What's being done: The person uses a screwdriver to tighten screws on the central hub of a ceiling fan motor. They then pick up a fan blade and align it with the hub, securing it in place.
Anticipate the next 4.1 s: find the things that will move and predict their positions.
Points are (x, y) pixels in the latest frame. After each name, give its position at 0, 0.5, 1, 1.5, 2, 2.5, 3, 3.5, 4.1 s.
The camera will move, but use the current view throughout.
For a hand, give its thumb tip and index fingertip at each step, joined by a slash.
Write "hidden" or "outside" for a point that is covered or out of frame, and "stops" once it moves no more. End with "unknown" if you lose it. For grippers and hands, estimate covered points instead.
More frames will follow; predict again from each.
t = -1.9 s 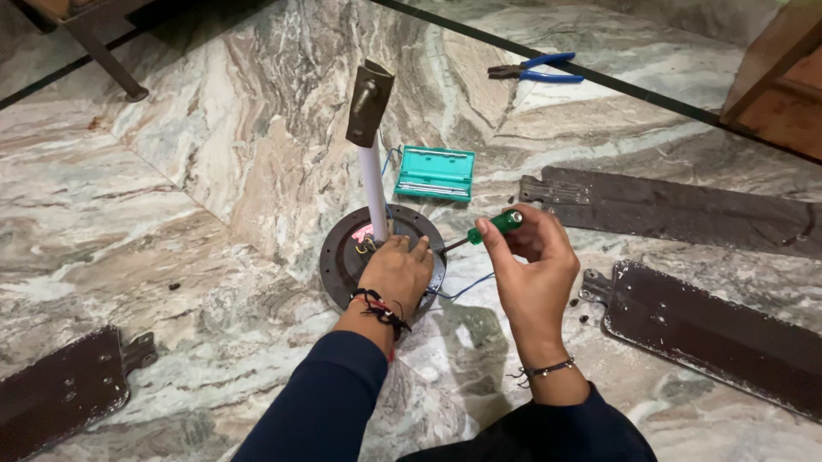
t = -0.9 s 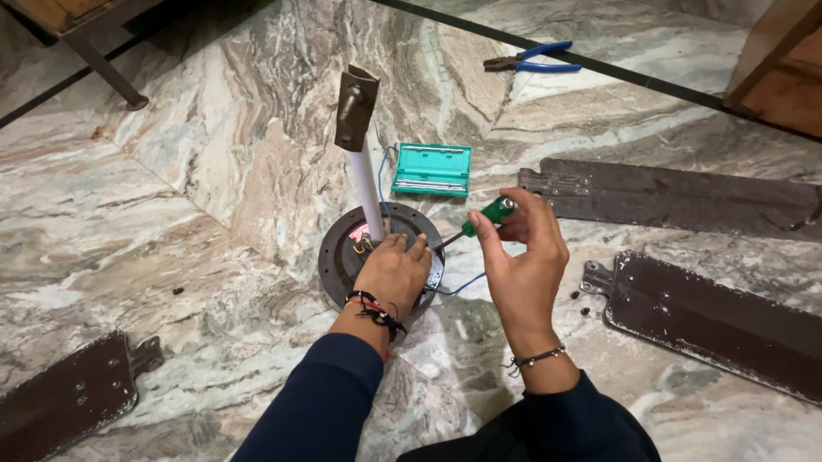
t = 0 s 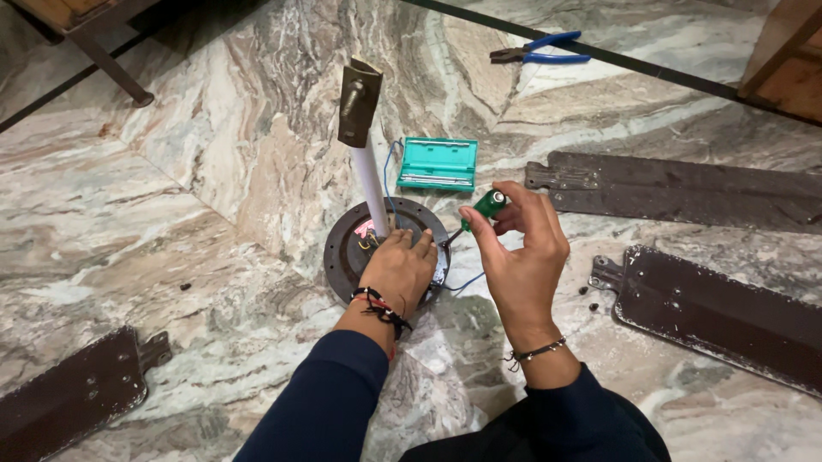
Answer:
right hand: (464, 210)/(496, 186) (460, 210)/(488, 183) (471, 210)/(481, 174) (482, 207)/(483, 165) (487, 198)/(493, 175) stops

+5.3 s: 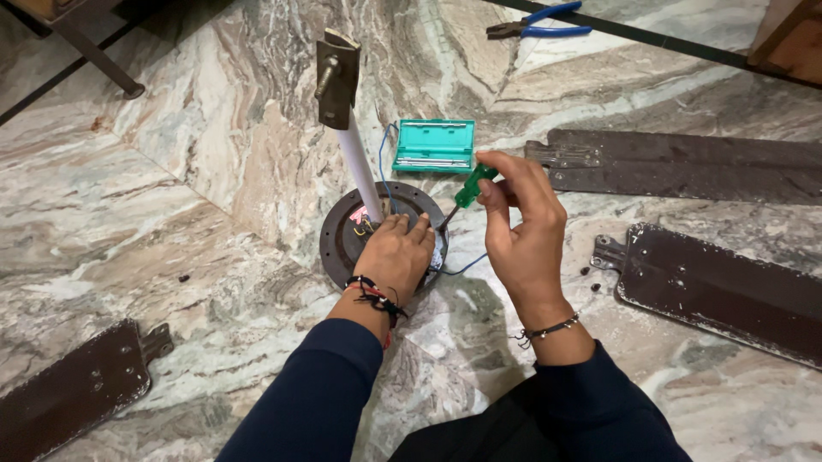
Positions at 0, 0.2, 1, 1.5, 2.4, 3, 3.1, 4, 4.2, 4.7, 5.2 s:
right hand: (485, 181)/(482, 156) (476, 183)/(473, 155) (479, 184)/(477, 153) (466, 182)/(478, 167) (467, 182)/(475, 165) (475, 180)/(480, 153) (475, 180)/(479, 151) (469, 181)/(479, 153) (475, 177)/(483, 155) (472, 183)/(474, 149) (479, 179)/(480, 144)

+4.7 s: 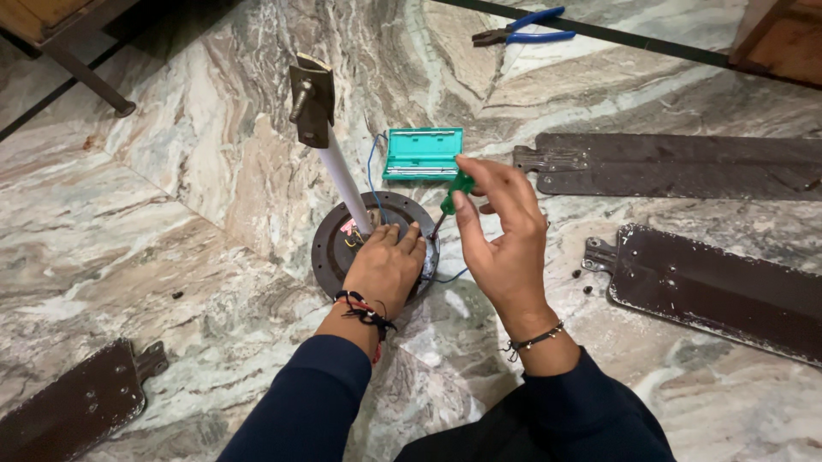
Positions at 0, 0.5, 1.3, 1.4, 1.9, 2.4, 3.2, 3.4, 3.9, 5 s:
right hand: (458, 196)/(458, 162) (465, 192)/(465, 158) (458, 198)/(459, 164) (455, 197)/(451, 164) (449, 201)/(446, 175) (438, 207)/(443, 170) (445, 206)/(448, 168) (440, 201)/(449, 171) (448, 201)/(451, 166) (450, 200)/(448, 166)

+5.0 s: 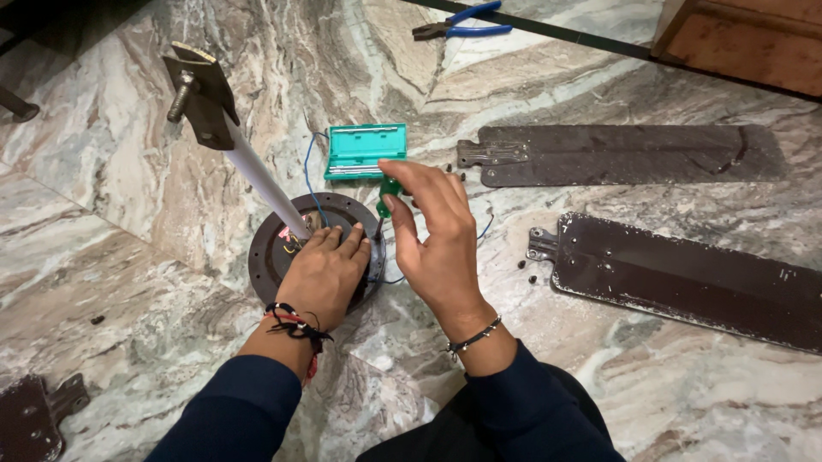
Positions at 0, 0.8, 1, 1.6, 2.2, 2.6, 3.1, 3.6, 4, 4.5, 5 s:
right hand: (390, 199)/(384, 163) (396, 196)/(388, 156) (395, 196)/(383, 160) (376, 203)/(382, 167) (384, 196)/(382, 165) (395, 194)/(399, 158) (381, 196)/(392, 166) (385, 199)/(390, 160) (394, 203)/(380, 157) (376, 195)/(376, 162) (401, 184)/(397, 154)

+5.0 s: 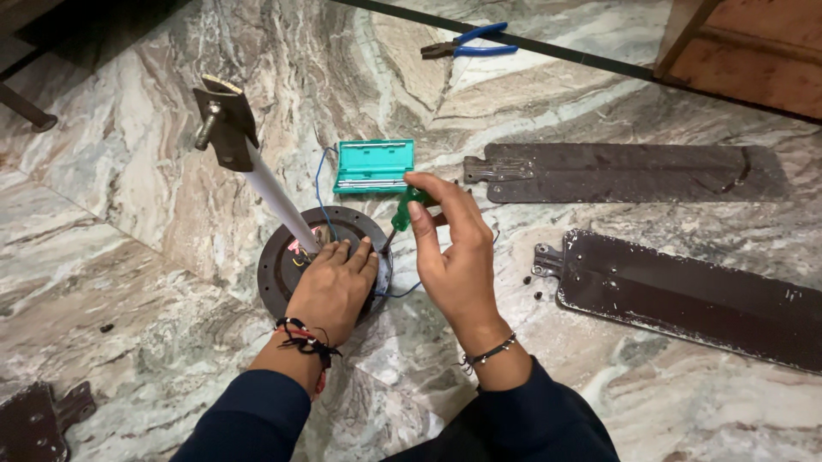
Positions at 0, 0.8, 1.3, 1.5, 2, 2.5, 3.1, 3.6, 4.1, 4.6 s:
right hand: (413, 202)/(410, 174) (404, 207)/(412, 182) (413, 200)/(423, 177) (416, 202)/(423, 182) (424, 196)/(434, 176) (415, 201)/(429, 184) (409, 206)/(423, 178) (422, 204)/(427, 172) (413, 202)/(415, 183) (426, 205)/(412, 173)

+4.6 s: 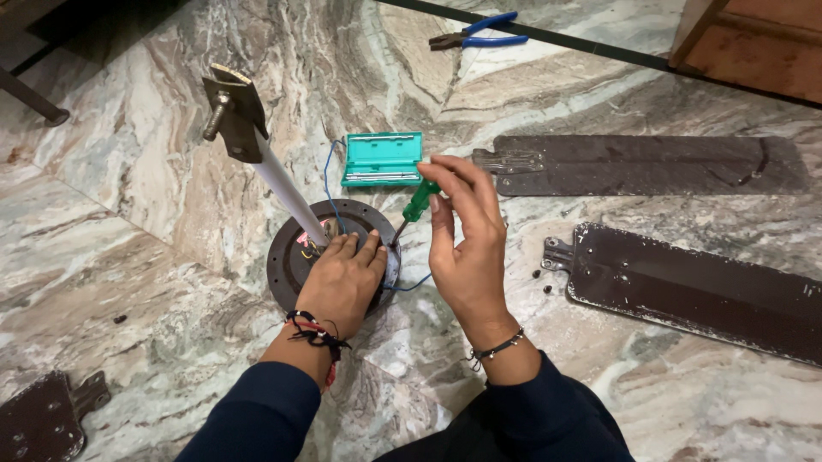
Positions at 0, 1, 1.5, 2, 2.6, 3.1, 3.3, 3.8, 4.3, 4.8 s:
right hand: (435, 199)/(422, 166) (422, 202)/(428, 160) (402, 208)/(415, 187) (414, 205)/(421, 174) (421, 205)/(411, 170) (410, 201)/(416, 181) (420, 200)/(430, 172) (429, 200)/(414, 171) (409, 200)/(415, 176) (432, 200)/(417, 164)

